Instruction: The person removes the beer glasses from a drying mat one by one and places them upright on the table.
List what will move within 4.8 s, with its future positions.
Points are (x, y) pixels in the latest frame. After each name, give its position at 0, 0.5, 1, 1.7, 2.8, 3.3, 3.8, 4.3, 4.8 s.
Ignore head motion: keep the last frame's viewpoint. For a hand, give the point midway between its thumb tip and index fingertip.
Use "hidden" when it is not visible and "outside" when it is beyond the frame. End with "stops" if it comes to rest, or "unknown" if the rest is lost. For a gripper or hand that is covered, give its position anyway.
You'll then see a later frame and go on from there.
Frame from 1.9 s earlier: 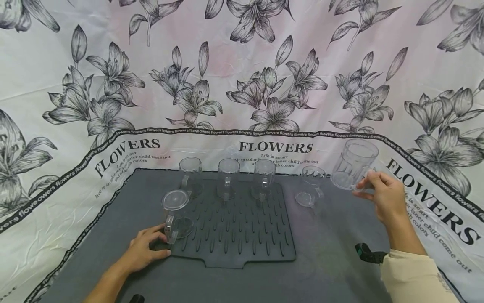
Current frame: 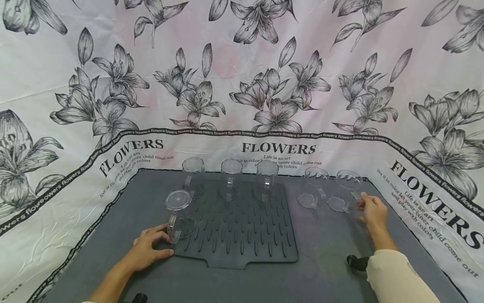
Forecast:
right hand: (364, 195) (377, 185) (356, 182) (318, 194) (268, 198) (242, 205) (212, 217) (190, 226) (180, 229)

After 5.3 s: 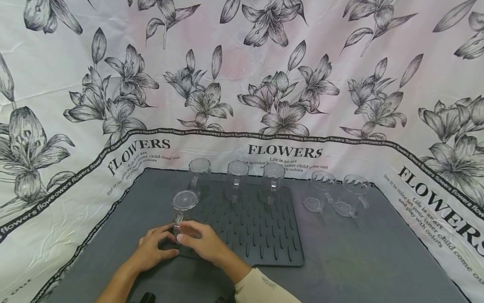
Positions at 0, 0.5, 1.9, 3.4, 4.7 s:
clear beer mug: (187, 211) (187, 211) (231, 202) (310, 179) (306, 185)
left hand: (182, 246) (184, 239) (183, 246) (183, 246) (241, 187)
right hand: (183, 228) (176, 229) (227, 220) (310, 200) (299, 215)

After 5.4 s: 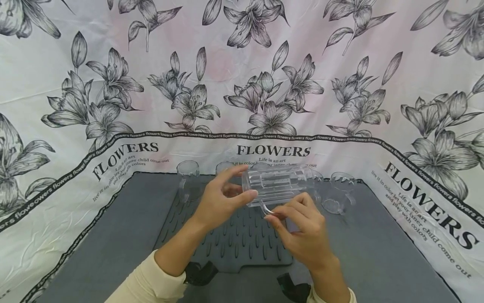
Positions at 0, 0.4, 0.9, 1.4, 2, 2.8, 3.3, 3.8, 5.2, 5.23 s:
clear beer mug: (277, 184) (268, 183) (266, 175) (266, 178) (263, 188) (284, 184) (302, 178) (334, 172) (377, 167) (378, 167)
left hand: (255, 179) (248, 181) (245, 187) (247, 196) (253, 202) (231, 205) (209, 212) (192, 221) (177, 243) (177, 243)
right hand: (273, 217) (278, 205) (287, 197) (293, 199) (289, 206) (301, 201) (322, 196) (355, 189) (397, 180) (398, 179)

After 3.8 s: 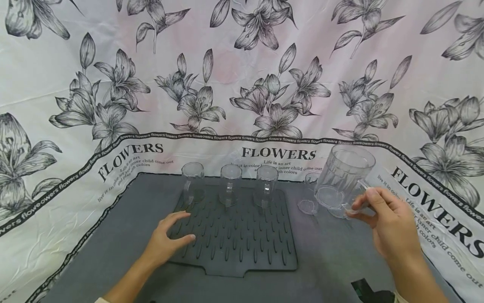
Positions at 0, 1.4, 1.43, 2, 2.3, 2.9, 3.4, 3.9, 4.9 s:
clear beer mug: (343, 177) (387, 172) (388, 172) (398, 167) (394, 173) (382, 193) (375, 202) (373, 204) (371, 204)
left hand: (197, 224) (181, 245) stops
right hand: (365, 195) (408, 186) (409, 185) (415, 180) (413, 185) (399, 202) (390, 210) (388, 213) (376, 205)

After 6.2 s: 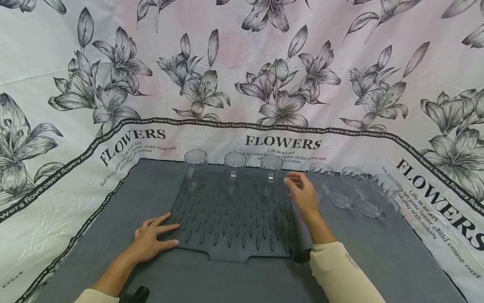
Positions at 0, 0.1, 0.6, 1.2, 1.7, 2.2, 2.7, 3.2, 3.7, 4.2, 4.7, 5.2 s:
clear beer mug: (270, 173) (270, 173) (270, 173) (270, 173) (271, 173) (273, 172) (277, 170) (283, 171) (298, 172) (316, 171) (333, 169) (324, 173)
right hand: (289, 176) (287, 176) (279, 178) (271, 181) (268, 184) (271, 186) (276, 186) (283, 190) (295, 196) (305, 198) (321, 197) (322, 197)

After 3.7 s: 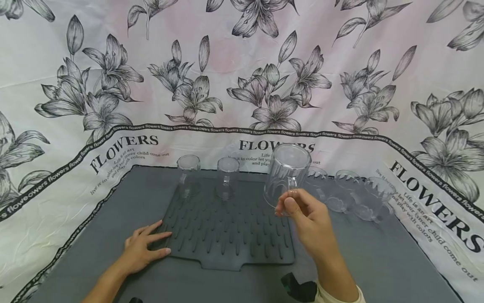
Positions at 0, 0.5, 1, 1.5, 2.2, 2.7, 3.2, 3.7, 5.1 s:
clear beer mug: (287, 176) (305, 175) (322, 173) (312, 176) (300, 185) (296, 185) (286, 191) (275, 191) (262, 181)
right hand: (286, 200) (295, 202) (311, 201) (311, 201) (294, 217) (290, 220) (282, 225) (274, 222) (288, 203)

